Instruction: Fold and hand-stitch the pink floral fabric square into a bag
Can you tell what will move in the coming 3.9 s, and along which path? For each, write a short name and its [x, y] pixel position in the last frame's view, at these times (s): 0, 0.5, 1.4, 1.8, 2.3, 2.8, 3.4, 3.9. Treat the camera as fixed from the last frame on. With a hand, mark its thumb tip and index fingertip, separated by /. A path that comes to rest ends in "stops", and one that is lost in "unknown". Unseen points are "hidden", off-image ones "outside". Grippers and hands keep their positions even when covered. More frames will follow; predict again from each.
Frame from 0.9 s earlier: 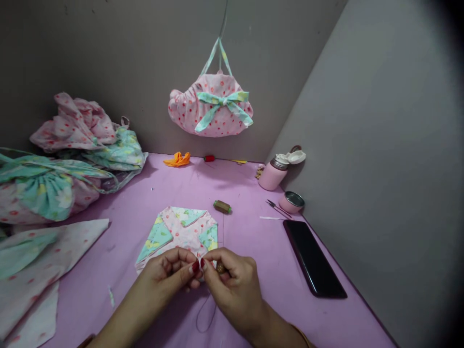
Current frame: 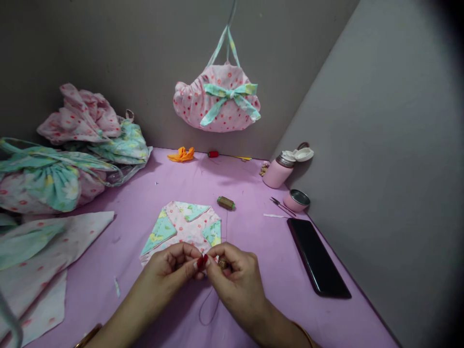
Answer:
left hand: [205, 258]/[204, 266] [205, 260]/[206, 265] [206, 260]/[206, 268] [206, 260]/[205, 266] [206, 261]/[205, 265] [203, 260]/[204, 267] [204, 260]/[206, 267] [200, 267]/[207, 273]
right hand: [208, 260]/[202, 266] [208, 260]/[202, 265] [206, 260]/[200, 263] [208, 259]/[199, 257] [207, 259]/[198, 255] [205, 259]/[198, 256] [206, 258]/[199, 260] [209, 263]/[204, 264]

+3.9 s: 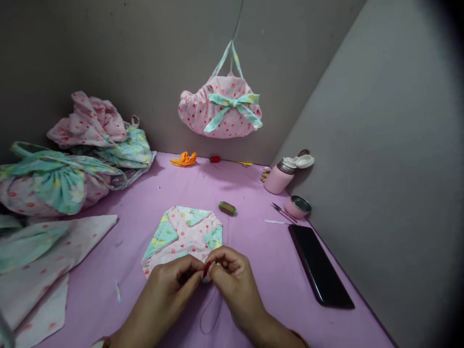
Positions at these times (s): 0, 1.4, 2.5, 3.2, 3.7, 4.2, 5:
sewing needle: hidden hidden [206, 278] [203, 267] [170, 228] [157, 220] [122, 208]
length of dark sewing thread: [210, 320] [208, 321] [209, 320] [209, 316] [231, 228] [201, 216] [202, 203]
left hand: [202, 273]/[209, 279] [206, 268]/[205, 275] [206, 279]/[202, 279] [206, 265]/[201, 272] [176, 230]/[170, 234] [159, 216]/[153, 223] [120, 210]/[123, 201]
right hand: [211, 270]/[206, 270] [206, 263]/[202, 260] [208, 266]/[204, 268] [221, 246]/[221, 248] [269, 221]/[272, 225] [231, 220]/[230, 207] [269, 208]/[269, 203]

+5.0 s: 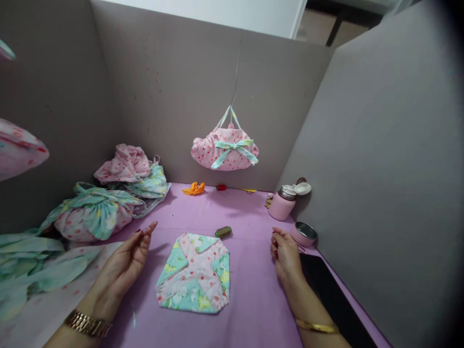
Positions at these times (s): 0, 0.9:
olive green thread spool: [223, 232] [228, 201]
length of dark sewing thread: [210, 229] [182, 225]
right hand: [272, 234]/[273, 229] [225, 211]/[223, 204]

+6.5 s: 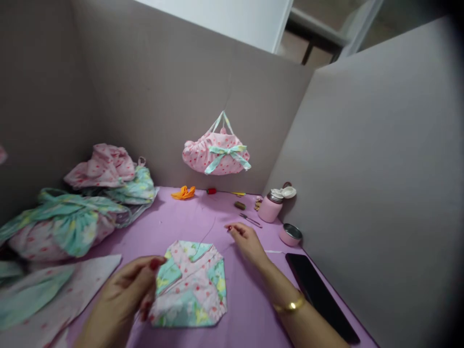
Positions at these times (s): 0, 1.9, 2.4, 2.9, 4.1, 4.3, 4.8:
length of dark sewing thread: [209, 232] [246, 262] [247, 261] [244, 279] stops
left hand: [151, 265]/[160, 264] [154, 280]/[146, 287] [129, 277]/[122, 285] [163, 280]/[158, 291] [189, 302]/[192, 291] [190, 295]/[189, 304] [187, 304]/[186, 313]
right hand: [230, 230]/[224, 229] [315, 235]/[324, 240] unknown

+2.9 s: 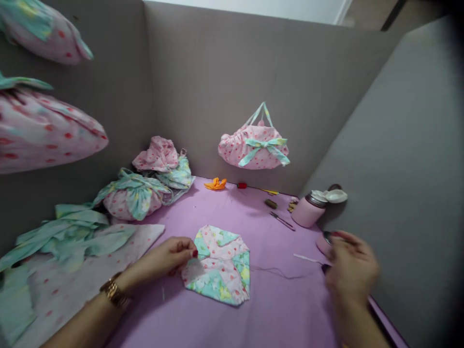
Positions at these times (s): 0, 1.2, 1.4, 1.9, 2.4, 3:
sewing needle: hidden [222, 262] [222, 264] [221, 267] [223, 267] [223, 273]
left hand: [198, 250]/[193, 258] [217, 275]/[220, 268] [218, 270]/[217, 277] [215, 276]/[214, 283] [221, 272]/[218, 282] [219, 274]/[225, 277]
right hand: [311, 233]/[314, 232] [228, 264]/[229, 273] [227, 264]/[229, 273] [227, 265]/[229, 275] [226, 266]/[227, 276] [224, 281]/[224, 293]

